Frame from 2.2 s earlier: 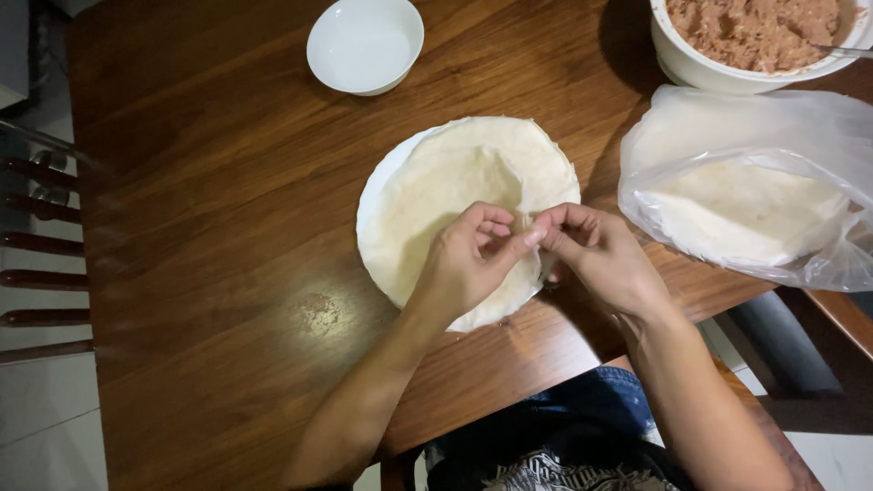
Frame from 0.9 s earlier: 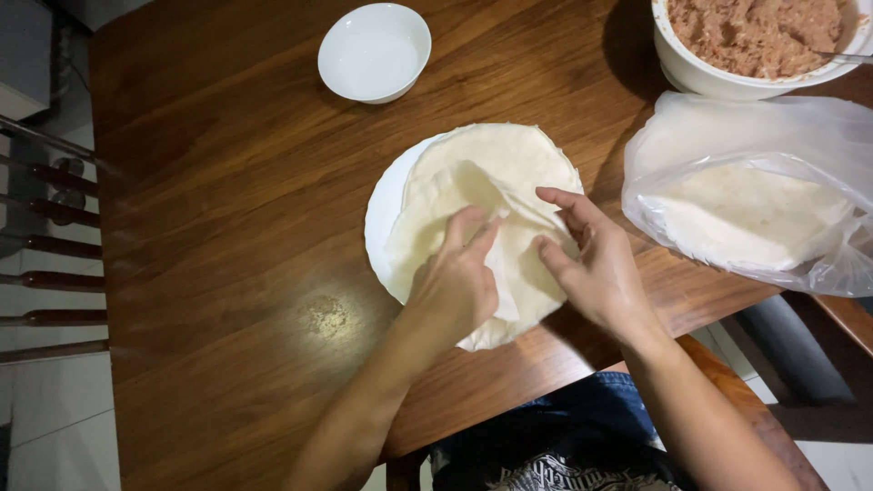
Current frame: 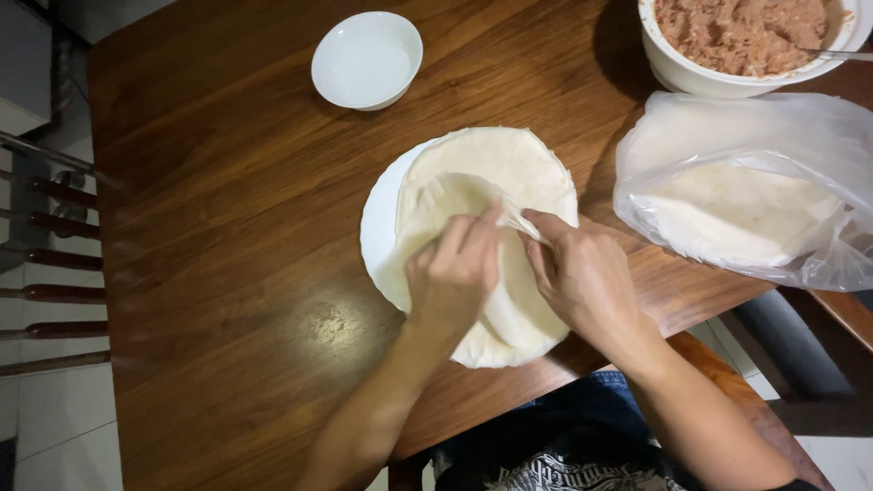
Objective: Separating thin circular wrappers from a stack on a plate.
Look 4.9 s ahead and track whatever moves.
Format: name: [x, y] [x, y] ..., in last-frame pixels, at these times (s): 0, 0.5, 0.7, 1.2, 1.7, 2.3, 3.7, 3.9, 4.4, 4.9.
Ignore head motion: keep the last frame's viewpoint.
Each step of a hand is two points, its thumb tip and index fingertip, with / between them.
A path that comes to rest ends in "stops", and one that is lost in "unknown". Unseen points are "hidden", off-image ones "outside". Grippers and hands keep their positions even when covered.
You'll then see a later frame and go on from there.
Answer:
thin translucent round wrapper: [491, 270] [505, 258] [508, 256] [509, 266] [494, 258] [508, 259] [473, 248] [480, 235] [466, 279] [377, 198]
small stack of round wrappers: [507, 276] [523, 266] [529, 268] [530, 276] [537, 270] [538, 290] [533, 256] [530, 284] [525, 279] [537, 206]
left hand: [489, 223]/[497, 209] [498, 223]/[500, 221] [504, 237]/[500, 233] [514, 246]/[482, 264] [455, 227]/[440, 252] [550, 268]/[502, 225] [474, 220]/[473, 190] [525, 263]/[476, 184] [458, 219]/[448, 215] [330, 167]/[326, 162]
right hand: [525, 242]/[527, 217] [532, 230]/[536, 181] [528, 222]/[524, 213] [530, 245]/[523, 231] [578, 217]/[574, 212] [537, 229]/[537, 233] [532, 195]/[542, 197] [518, 201]/[523, 219] [541, 198]/[545, 210] [616, 155]/[646, 202]

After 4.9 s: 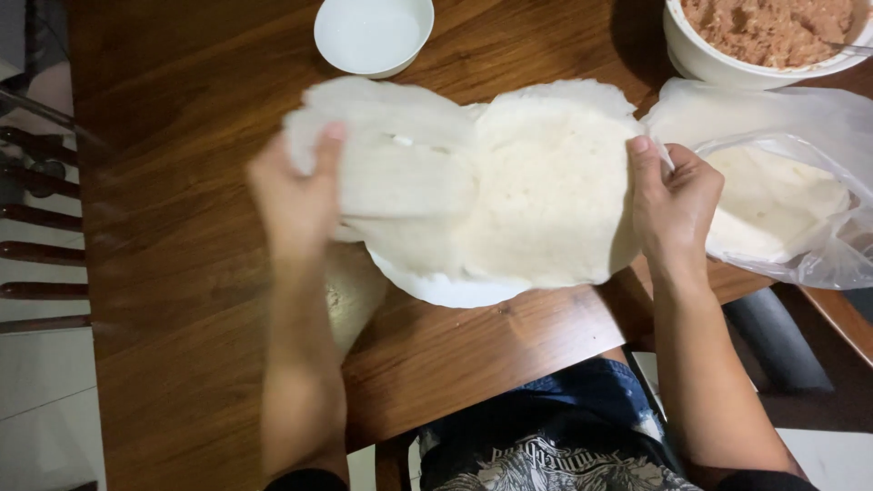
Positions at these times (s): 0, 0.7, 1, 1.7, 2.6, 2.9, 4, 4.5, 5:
thin translucent round wrapper: [386, 166] [218, 194] [524, 227] [730, 285] [793, 228] [758, 219] [783, 205] stops
small stack of round wrappers: [551, 185] [552, 187] [554, 176] [554, 176] [554, 176] [554, 176] [553, 187] [534, 194] [509, 217]
clear plastic bag of wrappers: [767, 180] [767, 180] [767, 180] [796, 154] [771, 157] [786, 153] [769, 177] stops
left hand: [339, 129]/[334, 125] [166, 133]/[161, 128] [491, 252]/[502, 231] [783, 156]/[750, 154] [658, 149]/[683, 163] [675, 148]/[785, 106] [505, 211]/[511, 197] [548, 272]/[538, 205] [514, 286]/[539, 265]
right hand: [637, 137]/[665, 187] [630, 145]/[634, 164] [638, 196]/[646, 162] [826, 262]/[769, 228] outside/[847, 179] [842, 195]/[797, 169] [658, 254]/[648, 295] [603, 215]/[597, 224] [624, 209]/[611, 208]

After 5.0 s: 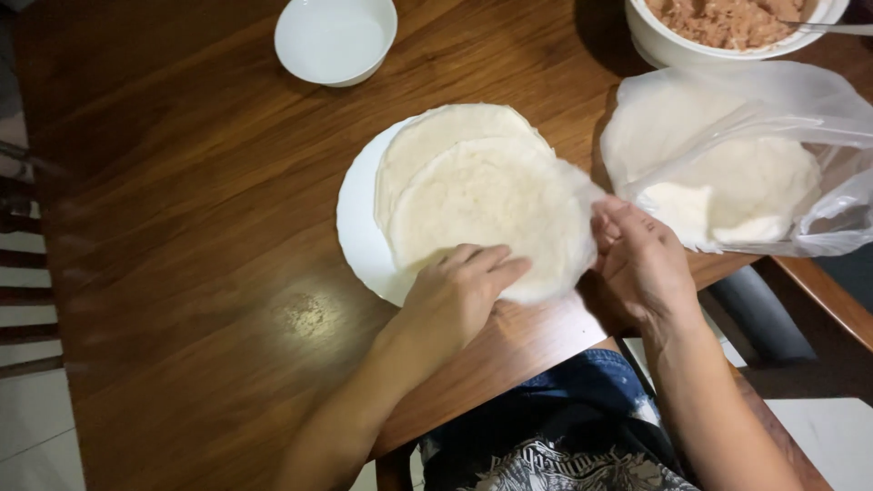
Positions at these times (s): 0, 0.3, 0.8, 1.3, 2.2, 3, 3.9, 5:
small stack of round wrappers: [491, 218] [482, 226] [481, 223] [483, 224] [482, 216] [481, 206] [502, 256] [473, 254]
left hand: [501, 287]/[525, 264] [472, 293]/[497, 283] [450, 314]/[462, 275] [488, 320]/[487, 280] [515, 279]/[501, 298] [506, 270]/[502, 276] [425, 226]/[411, 212] [533, 260]/[522, 270]
right hand: [604, 202]/[591, 201] [589, 225]/[573, 215] [576, 279]/[573, 256] [544, 294]/[537, 293] [528, 280]/[528, 277] [581, 241]/[561, 228] [593, 226]/[574, 209] [538, 256]/[532, 261]

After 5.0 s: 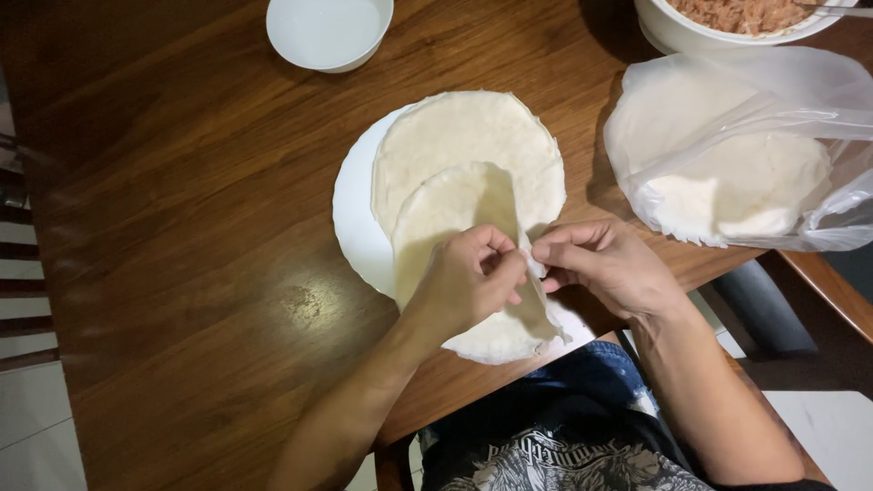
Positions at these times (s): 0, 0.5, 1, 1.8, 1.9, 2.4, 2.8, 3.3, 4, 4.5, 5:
small stack of round wrappers: [467, 252] [468, 253] [469, 246] [482, 191] [479, 196] [481, 199] [483, 199] [483, 194] [491, 203] [492, 206] [501, 205]
left hand: [528, 259]/[517, 269] [518, 267]/[518, 270] [553, 295]/[530, 290] [498, 277]/[513, 254] [482, 276]/[488, 257] [527, 288]/[529, 269] [528, 279]/[522, 283] [508, 257]/[507, 269] [526, 257]/[528, 261] [484, 236]/[487, 241] [404, 213]/[392, 243]
right hand: [535, 253]/[528, 258] [538, 258]/[533, 264] [546, 249]/[540, 260] [568, 214]/[573, 166] [565, 227]/[561, 183] [578, 262]/[570, 239] [577, 253]/[576, 236] [574, 241]/[577, 217] [524, 268]/[532, 269] [543, 270]/[541, 273] [587, 228]/[604, 194]

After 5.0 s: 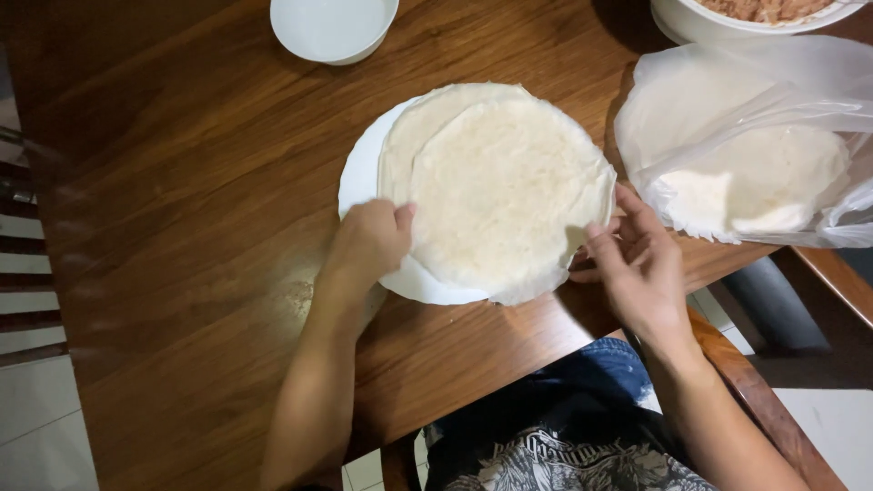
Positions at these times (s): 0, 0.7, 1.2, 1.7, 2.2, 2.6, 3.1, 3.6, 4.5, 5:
small stack of round wrappers: [509, 198] [507, 193] [516, 188] [520, 187] [521, 183] [526, 179] [522, 181] stops
left hand: [409, 206]/[398, 237] [445, 224]/[430, 248] [481, 207]/[484, 211] [510, 244]/[484, 217] [509, 245]/[492, 227] [514, 242]/[503, 238] [500, 241]/[498, 248] [503, 241]/[499, 243] [499, 231]/[490, 229] [485, 227]/[486, 230]
right hand: [597, 222]/[615, 187] [561, 227]/[570, 204] [511, 227]/[507, 230] [517, 226]/[507, 233] [515, 219]/[513, 222] [512, 236]/[509, 233] [505, 241]/[501, 236] [506, 236]/[505, 234] [498, 235]/[496, 235] [500, 228]/[502, 217]

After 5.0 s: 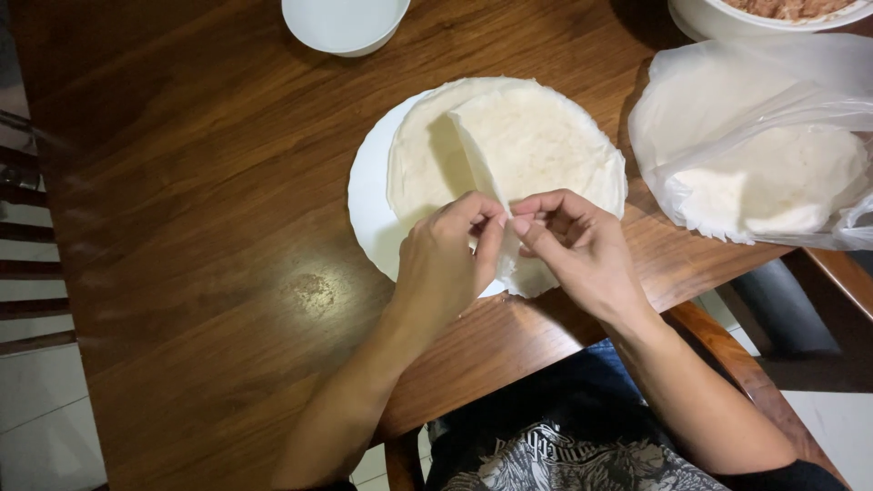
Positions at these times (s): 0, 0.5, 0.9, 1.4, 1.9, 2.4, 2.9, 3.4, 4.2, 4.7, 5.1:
small stack of round wrappers: [535, 172] [534, 173] [535, 172] [537, 172] [542, 169] [539, 179] [535, 170] [538, 167] [561, 177] [542, 177] [547, 172]
left hand: [498, 222]/[499, 226] [498, 222]/[497, 227] [510, 217]/[494, 222] [502, 213]/[493, 216] [505, 220]/[505, 224] [480, 204]/[475, 209] [494, 218]/[475, 223] [461, 221]/[446, 233] [529, 221]/[487, 230] [474, 221]/[449, 242] [472, 222]/[443, 198]
right hand: [514, 224]/[515, 213] [515, 214]/[515, 218] [507, 215]/[505, 223] [509, 222]/[508, 224] [516, 213]/[517, 208] [535, 202]/[538, 205] [507, 219]/[516, 209] [538, 214]/[519, 209] [505, 215]/[503, 217] [542, 203]/[541, 196] [542, 196]/[541, 188]

